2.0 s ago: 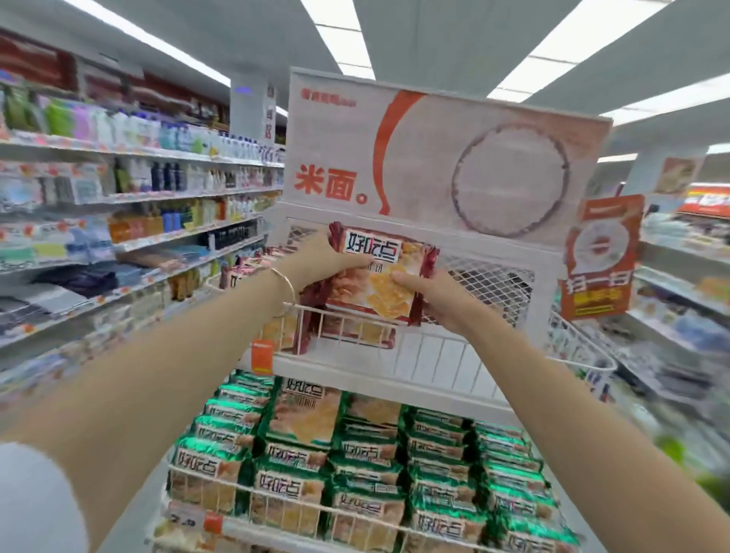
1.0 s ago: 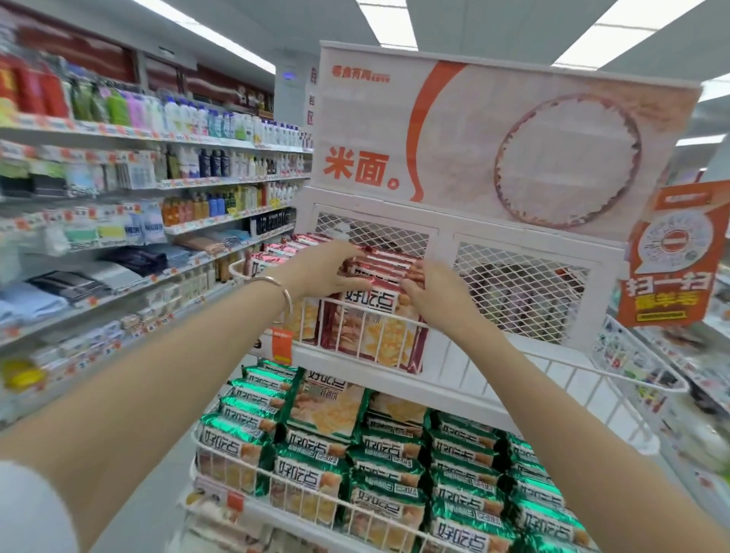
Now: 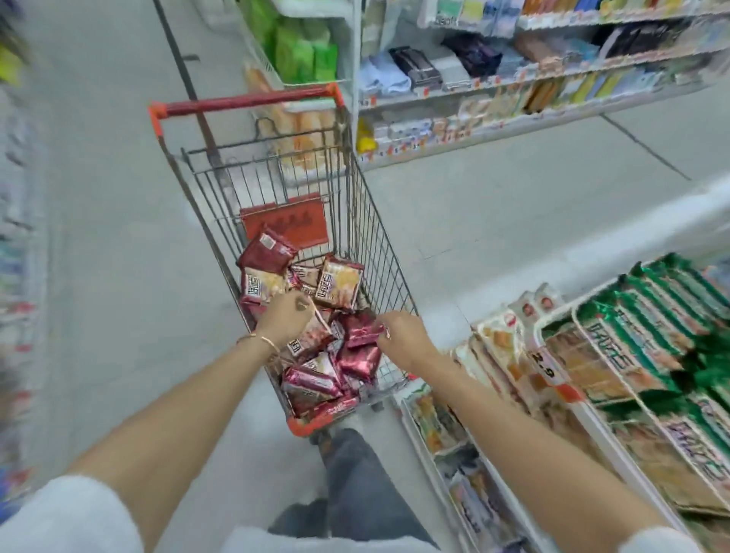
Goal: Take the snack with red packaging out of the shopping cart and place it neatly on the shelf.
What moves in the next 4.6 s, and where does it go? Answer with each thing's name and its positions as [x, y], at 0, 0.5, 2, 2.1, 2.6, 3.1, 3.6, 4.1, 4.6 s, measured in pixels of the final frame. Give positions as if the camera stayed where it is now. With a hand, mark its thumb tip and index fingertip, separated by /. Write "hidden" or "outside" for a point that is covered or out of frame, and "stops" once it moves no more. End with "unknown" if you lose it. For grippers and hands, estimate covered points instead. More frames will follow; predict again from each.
red cracker pack: [313, 331] [310, 315] [296, 333] [294, 336] [294, 322] [289, 323] [288, 313] [302, 299] [303, 306]
red cracker pack: [363, 330] [363, 330] [360, 328] [361, 330] [359, 301] [340, 308] [324, 290] [328, 276] [331, 285]
left hand: [306, 311]/[308, 308] [286, 319]/[293, 320] [288, 294]/[283, 310] [284, 301]/[282, 314] [280, 292]/[265, 304] [288, 275]/[287, 313] [277, 268]/[302, 293] [277, 263]/[302, 281] [309, 254]/[316, 289]
right hand: [382, 336]/[372, 330] [336, 376]/[340, 371] [364, 360]/[353, 320] [364, 355]/[351, 321] [374, 278]/[368, 288] [338, 277]/[345, 286] [297, 271]/[303, 236] [336, 266]/[366, 266] [332, 272]/[331, 284]

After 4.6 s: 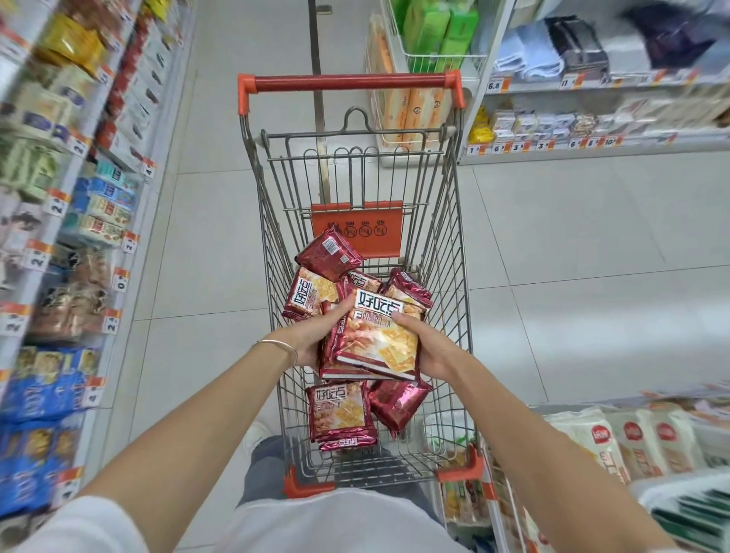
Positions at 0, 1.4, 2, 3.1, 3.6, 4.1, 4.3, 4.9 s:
red cracker pack: [406, 296] [406, 296] [406, 296] [406, 296] [406, 296] [406, 296] [406, 296] [395, 311]

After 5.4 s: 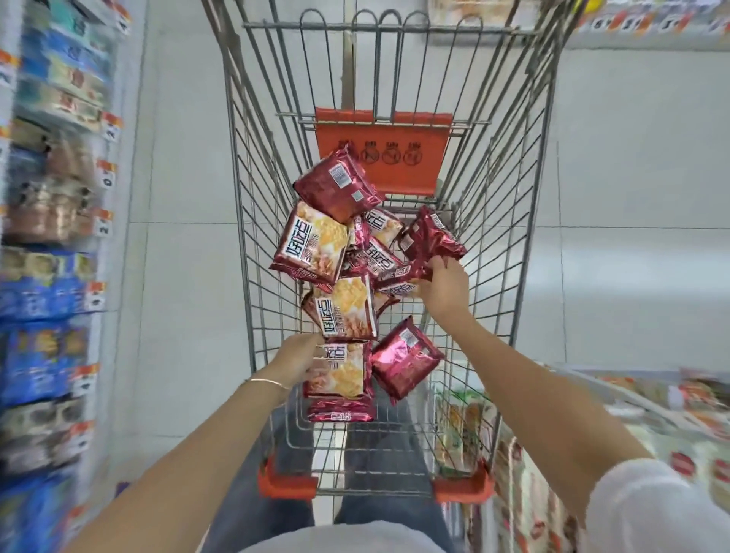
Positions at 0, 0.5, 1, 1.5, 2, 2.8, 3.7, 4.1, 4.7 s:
red cracker pack: [338, 369] [336, 375] [346, 357] [342, 378] [344, 364] [346, 342] [418, 383] hidden hidden
red cracker pack: [405, 277] [386, 361] [339, 352] [340, 375] [341, 355] [343, 343] [405, 534] hidden hidden
red cracker pack: [311, 243] [311, 243] [311, 243] [311, 243] [308, 245] [397, 263] [459, 431] hidden hidden
left hand: [322, 342]/[325, 345] [348, 315]/[360, 339] [338, 361]/[343, 357] [340, 380]/[341, 371] [343, 363]/[343, 354] [348, 343]/[346, 338] [414, 458]/[382, 369] unknown
right hand: [416, 285]/[430, 272] [395, 322]/[398, 309] [366, 301]/[376, 293] [383, 244]/[385, 238] [307, 263]/[323, 210] [397, 248]/[403, 271] [461, 433]/[467, 408] unknown

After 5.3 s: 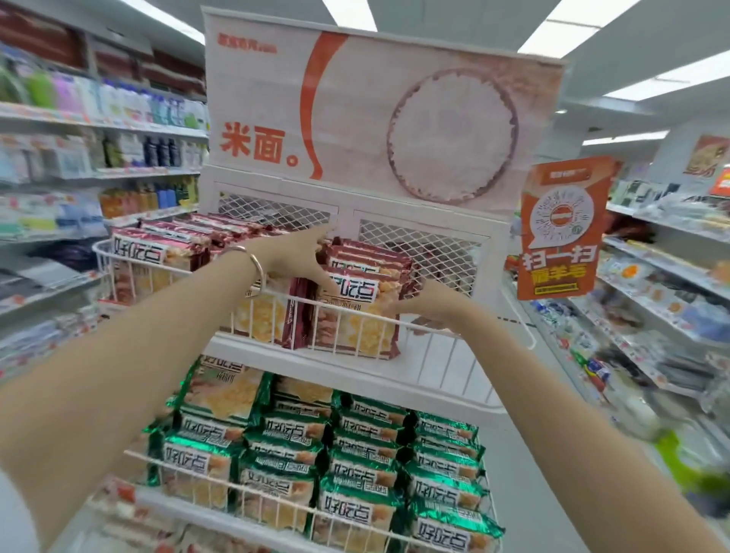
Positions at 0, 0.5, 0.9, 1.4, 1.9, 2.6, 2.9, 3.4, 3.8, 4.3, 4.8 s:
left hand: [338, 295]/[338, 233] [333, 257]/[322, 242] [132, 238]/[127, 248] outside outside outside outside outside outside outside outside
right hand: [379, 311]/[402, 304] [370, 280]/[390, 257] [188, 267]/[213, 231] outside outside outside outside outside outside outside outside

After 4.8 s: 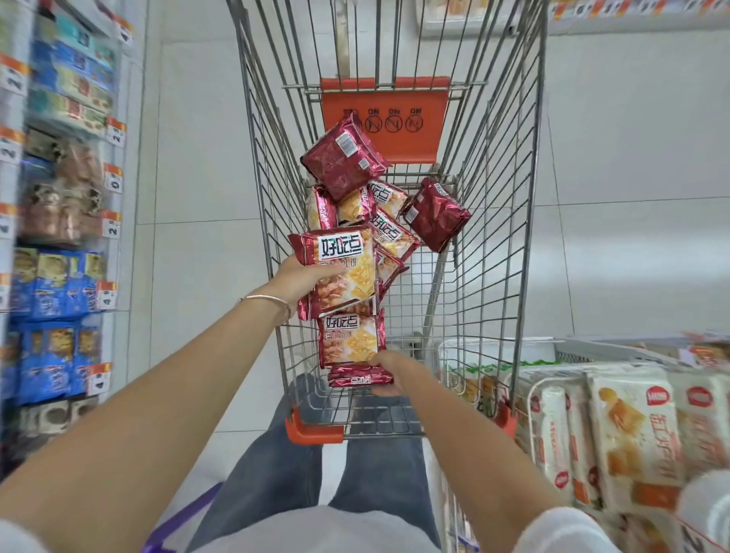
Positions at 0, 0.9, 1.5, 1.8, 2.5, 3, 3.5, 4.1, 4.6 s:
red cracker pack: [338, 270] [355, 275] [354, 292] [357, 291] [403, 286] [664, 501] hidden hidden hidden
red cracker pack: [359, 374] [415, 275] [401, 266] [402, 263] [418, 271] outside hidden hidden hidden
left hand: [346, 271]/[338, 263] [368, 238]/[355, 254] [384, 293]/[371, 275] [369, 293]/[372, 278] [426, 263]/[366, 241] outside/[664, 435] unknown
right hand: [369, 369]/[374, 368] [409, 221]/[427, 238] [381, 212]/[393, 221] [413, 232]/[444, 229] [419, 273]/[419, 291] outside/[684, 480] unknown

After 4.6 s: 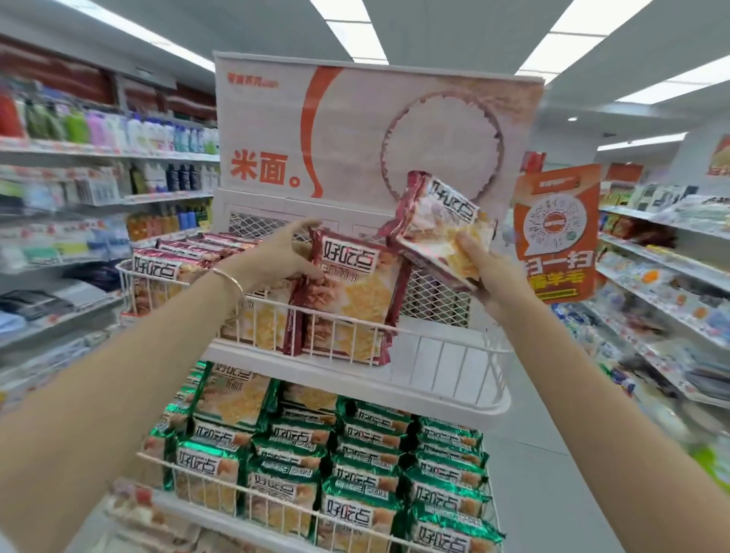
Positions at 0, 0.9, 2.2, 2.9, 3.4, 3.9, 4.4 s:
red cracker pack: [349, 294] [366, 316] [350, 327] [350, 327] [350, 327] [350, 327] hidden
red cracker pack: [443, 231] [476, 252] [469, 270] [447, 305] [447, 302] [414, 306] hidden
left hand: [318, 283]/[326, 232] [401, 282]/[397, 277] [401, 268]/[387, 250] [413, 274]/[417, 275] [378, 256]/[379, 256] [0, 317]/[17, 320] outside
right hand: [452, 239]/[454, 254] [485, 255]/[486, 272] [476, 269]/[505, 262] [474, 299]/[469, 281] [434, 270]/[438, 261] [102, 316]/[132, 298] outside

